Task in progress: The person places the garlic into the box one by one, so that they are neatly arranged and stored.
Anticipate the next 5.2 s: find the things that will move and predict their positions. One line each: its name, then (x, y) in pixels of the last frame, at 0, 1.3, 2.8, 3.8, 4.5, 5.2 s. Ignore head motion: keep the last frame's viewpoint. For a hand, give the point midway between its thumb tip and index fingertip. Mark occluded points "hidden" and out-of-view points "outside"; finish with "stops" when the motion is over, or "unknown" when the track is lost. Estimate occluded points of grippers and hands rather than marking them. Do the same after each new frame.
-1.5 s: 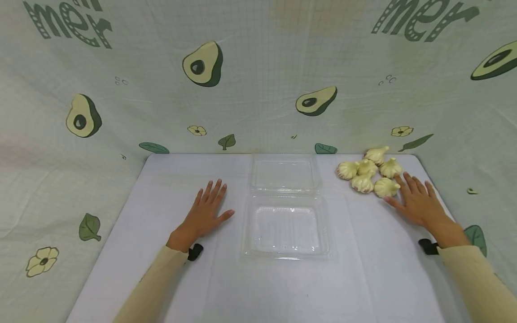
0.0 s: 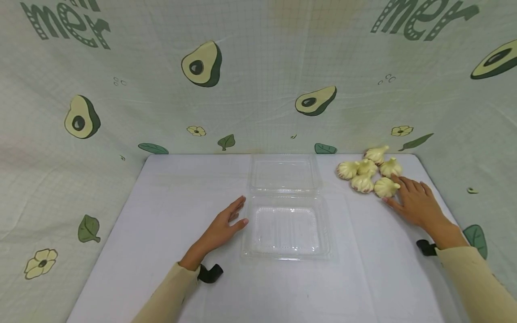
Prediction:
garlic bulb: (385, 188) (383, 188) (343, 183) (285, 211) (269, 216) (264, 221)
right hand: (394, 189) (393, 191) (350, 184) (288, 213) (272, 218) (267, 222)

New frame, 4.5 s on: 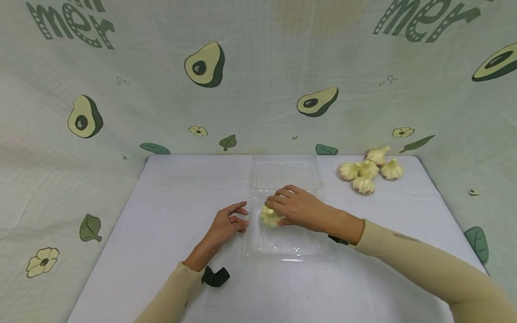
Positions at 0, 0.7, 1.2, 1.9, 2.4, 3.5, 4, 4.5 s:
right hand: (273, 218) (268, 223) (268, 222) (271, 217) (288, 209) (370, 187) (379, 186) (378, 185)

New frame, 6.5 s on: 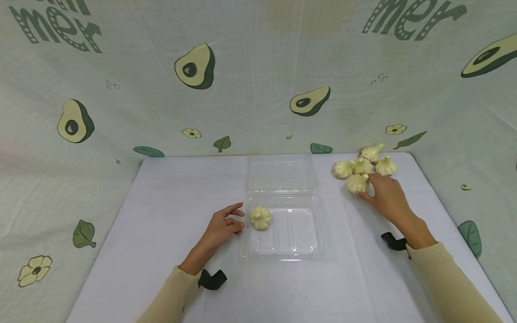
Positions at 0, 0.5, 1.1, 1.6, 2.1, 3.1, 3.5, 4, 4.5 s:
garlic bulb: (357, 184) (333, 188) (297, 208) (285, 215) (281, 218) (281, 218) (284, 217) stops
right hand: (367, 188) (339, 191) (299, 210) (287, 217) (285, 220) (285, 220) (290, 217) (294, 215) (305, 211)

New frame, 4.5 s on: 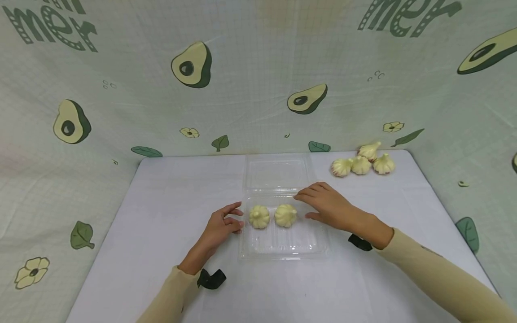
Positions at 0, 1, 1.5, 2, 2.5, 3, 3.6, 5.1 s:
right hand: (303, 210) (356, 177) (356, 169) (353, 168) (347, 168) (349, 169) (343, 172) (341, 175)

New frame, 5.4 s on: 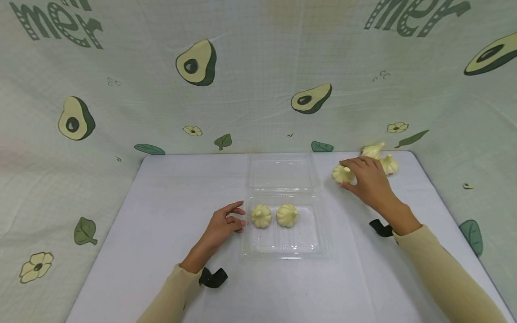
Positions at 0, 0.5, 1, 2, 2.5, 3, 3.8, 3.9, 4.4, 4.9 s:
garlic bulb: (343, 174) (326, 187) (312, 205) (306, 213) stops
right hand: (345, 176) (327, 191) (312, 210) (308, 217) (309, 218) (308, 219) (308, 219) (308, 218) (322, 202) (353, 184)

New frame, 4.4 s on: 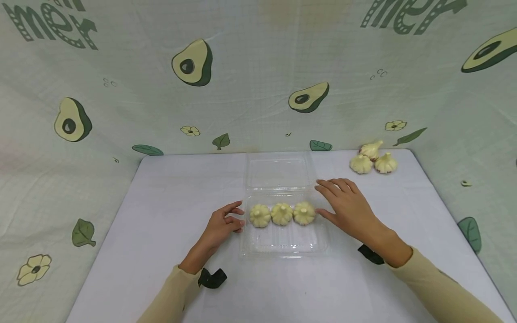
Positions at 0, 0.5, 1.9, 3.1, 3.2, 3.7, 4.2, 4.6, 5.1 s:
garlic bulb: (361, 164) (361, 164) (361, 164) (357, 166) (357, 166) (355, 169) (353, 172) (341, 177) (322, 189)
right hand: (320, 201) (352, 183) (369, 166) (365, 168) (364, 168) (364, 169) (362, 175) (350, 181) (328, 194)

